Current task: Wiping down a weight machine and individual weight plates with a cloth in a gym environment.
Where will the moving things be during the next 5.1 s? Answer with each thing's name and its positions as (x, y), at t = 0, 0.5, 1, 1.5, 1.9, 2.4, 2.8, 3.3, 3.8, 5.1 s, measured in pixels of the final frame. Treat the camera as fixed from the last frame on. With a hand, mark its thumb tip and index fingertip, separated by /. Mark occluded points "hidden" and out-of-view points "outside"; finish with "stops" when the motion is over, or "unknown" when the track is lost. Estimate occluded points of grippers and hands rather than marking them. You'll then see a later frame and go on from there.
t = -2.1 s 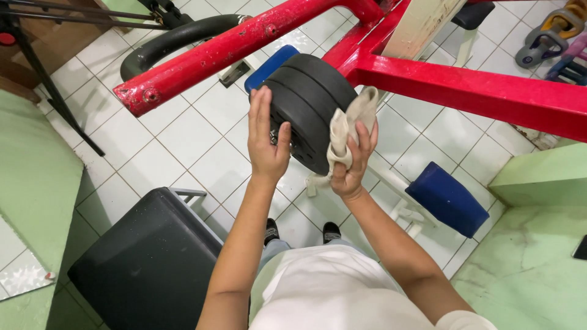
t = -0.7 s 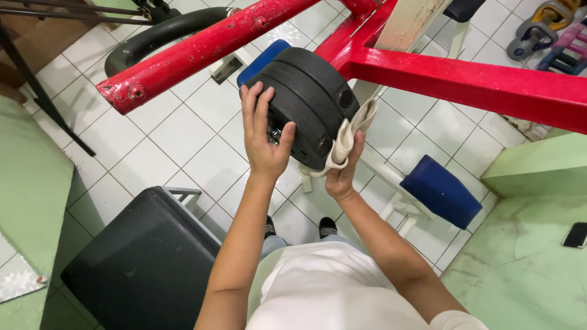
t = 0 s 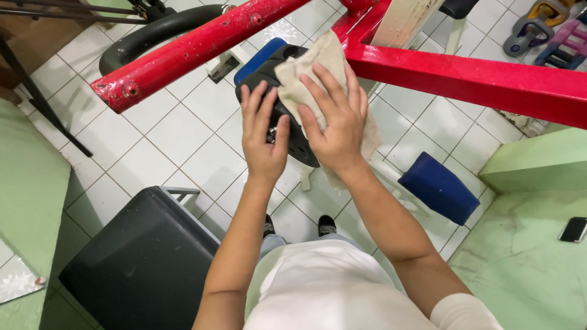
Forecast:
beige cloth: (323, 87) (344, 119) (319, 86) (321, 87) (326, 120) (305, 103) (295, 85) (316, 105) (310, 101) (297, 77)
black weight plate: (280, 121) (281, 121) (272, 121) (273, 122) (267, 124) (261, 126) (258, 125) (255, 115) (262, 118) (253, 116)
black weight plate: (271, 71) (297, 98) (262, 71) (278, 81) (282, 90) (254, 76) (231, 75) (267, 78) (265, 77) (243, 66)
black weight plate: (286, 54) (313, 80) (278, 55) (287, 60) (297, 72) (269, 60) (247, 57) (282, 61) (278, 59) (247, 53)
left hand: (289, 116)/(276, 89) (277, 111)/(267, 85) (303, 133)/(283, 105) (301, 136)/(283, 108) (298, 140)/(282, 111) (255, 112)/(237, 84) (266, 114)/(248, 86) (291, 126)/(278, 96) (265, 107)/(258, 82) (276, 115)/(263, 88)
right hand: (297, 107)/(299, 76) (328, 155)/(338, 123) (290, 101)/(292, 71) (314, 122)/(314, 87) (311, 158)/(318, 127) (280, 141)/(286, 104) (268, 106)/(267, 77) (303, 136)/(312, 107) (295, 135)/(302, 102) (276, 87)/(278, 58)

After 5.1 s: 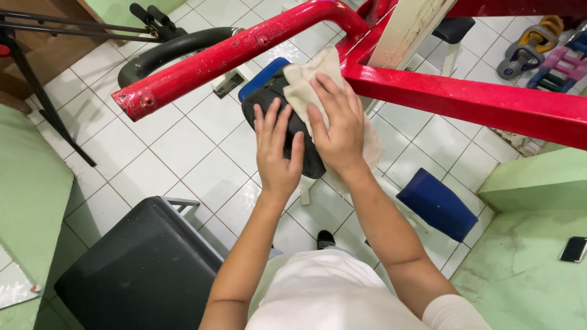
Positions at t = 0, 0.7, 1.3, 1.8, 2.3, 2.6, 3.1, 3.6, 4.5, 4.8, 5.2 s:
beige cloth: (326, 99) (340, 136) (331, 119) (339, 115) (338, 108) (349, 125) (332, 108) (339, 108) (319, 90) (317, 92) (340, 139)
black weight plate: (277, 86) (303, 103) (287, 93) (296, 102) (291, 96) (299, 105) (272, 90) (284, 102) hidden hidden (294, 110)
black weight plate: (282, 75) (317, 88) (303, 79) (305, 84) (303, 79) (314, 88) (280, 76) (293, 80) hidden hidden (309, 94)
left hand: (303, 132)/(292, 107) (297, 123)/(284, 98) (296, 123)/(289, 100) (296, 123)/(288, 102) (319, 139)/(304, 113) (312, 133)/(296, 106) (307, 125)/(297, 106) (298, 121)/(286, 101) (289, 130)/(275, 107) stops
right hand: (306, 107)/(309, 81) (327, 169)/(335, 142) (316, 154)/(321, 123) (331, 138)/(338, 111) (327, 137)/(334, 109) (344, 142)/(357, 118) (312, 108)/(316, 83) (330, 130)/(335, 104) (296, 90)/(293, 71) (281, 86)/(277, 69) (330, 160)/(334, 147)

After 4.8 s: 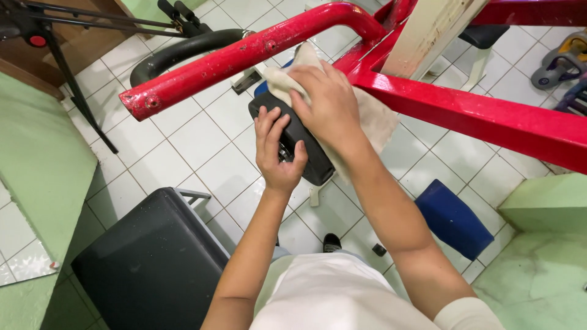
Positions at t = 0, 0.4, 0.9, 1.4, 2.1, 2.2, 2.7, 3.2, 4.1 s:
beige cloth: (330, 99) (354, 146) (352, 129) (357, 165) (395, 90) (414, 96) (435, 82) outside outside
black weight plate: hidden (307, 111) (298, 102) (305, 118) stops
black weight plate: hidden (322, 95) (313, 86) (324, 101) stops
left hand: (301, 141)/(288, 118) (303, 139)/(285, 116) (275, 114)/(271, 103) (260, 109)/(257, 98) (370, 185)/(373, 154) (391, 178)/(388, 141) (453, 152)/(430, 111) (525, 161)/(510, 118) outside
right hand: (294, 92)/(290, 75) (342, 166)/(347, 154) (339, 159)/(334, 137) (353, 187)/(346, 181) (366, 107)/(362, 78) (389, 113)/(375, 90) (409, 101)/(400, 75) (555, 107)/(570, 72) outside

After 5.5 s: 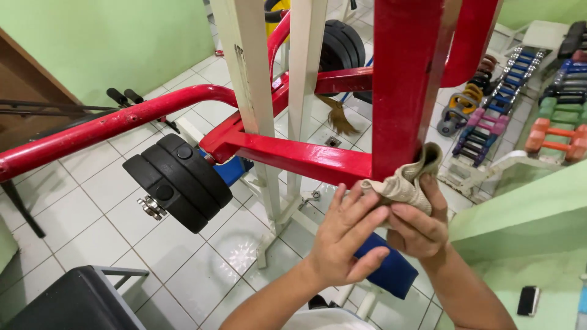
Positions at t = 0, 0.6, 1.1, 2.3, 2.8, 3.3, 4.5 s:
beige cloth: (405, 185) (379, 137) (365, 51) (314, 54) (333, 125) (326, 142) (302, 171)
left hand: (386, 246)/(385, 208) (350, 200)/(352, 182) (360, 199)/(356, 167) (326, 194)/(309, 154) (320, 184)/(309, 152) (329, 186)/(308, 147) (323, 198)/(299, 168)
right hand: (386, 215)/(384, 211) (355, 165)/(353, 148) (339, 78)/(319, 46) (278, 29)/outside (313, 135)/(360, 62) (304, 163)/(347, 107) (300, 163)/(315, 149)

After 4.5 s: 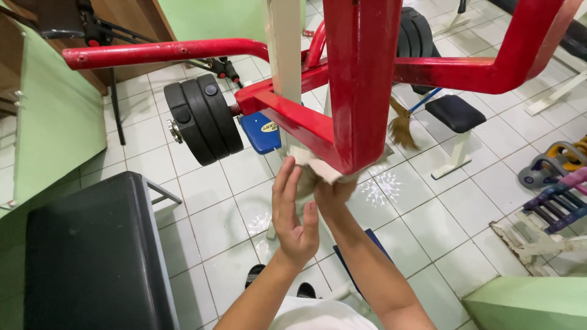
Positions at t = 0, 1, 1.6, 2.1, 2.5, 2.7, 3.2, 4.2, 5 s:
beige cloth: (321, 171) (358, 134) (332, 222) (383, 229) (436, 174) (467, 93) outside outside outside
left hand: (313, 200)/(298, 164) (327, 219)/(310, 178) (318, 249)/(311, 212) (348, 270)/(345, 220) (411, 240)/(405, 186) (441, 186)/(427, 116) (504, 46)/outside (492, 16)/outside outside
right hand: (322, 162)/(340, 152) (328, 140)/(350, 129) (334, 234)/(347, 226) (394, 245)/(405, 245) (443, 189)/(465, 180) (511, 107)/(512, 100) outside outside outside

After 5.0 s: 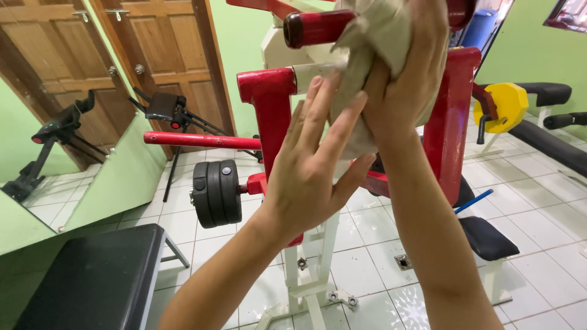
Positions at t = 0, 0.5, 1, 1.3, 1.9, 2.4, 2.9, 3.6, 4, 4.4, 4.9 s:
beige cloth: (376, 64) (383, 55) (414, 68) (394, 93) (390, 137) (386, 114) (395, 141) (397, 105) (395, 135) (381, 192) (362, 214)
left hand: (373, 151)/(364, 99) (393, 144)/(391, 85) (407, 173)/(399, 118) (413, 190)/(398, 133) (401, 203)/(386, 149) (402, 203)/(388, 157) (393, 231)/(376, 187) (400, 197)/(385, 156) (395, 224)/(372, 183) (387, 224)/(368, 191) (353, 245)/(343, 214)
right hand: (378, 49)/(413, 3) (381, 59)/(409, 6) (404, 75)/(435, 30) (370, 117)/(400, 79) (367, 151)/(408, 132) (382, 112)/(416, 89) (386, 155)/(401, 132) (386, 123)/(411, 92) (378, 142)/(418, 116) (368, 178)/(421, 175) (354, 229)/(374, 213)

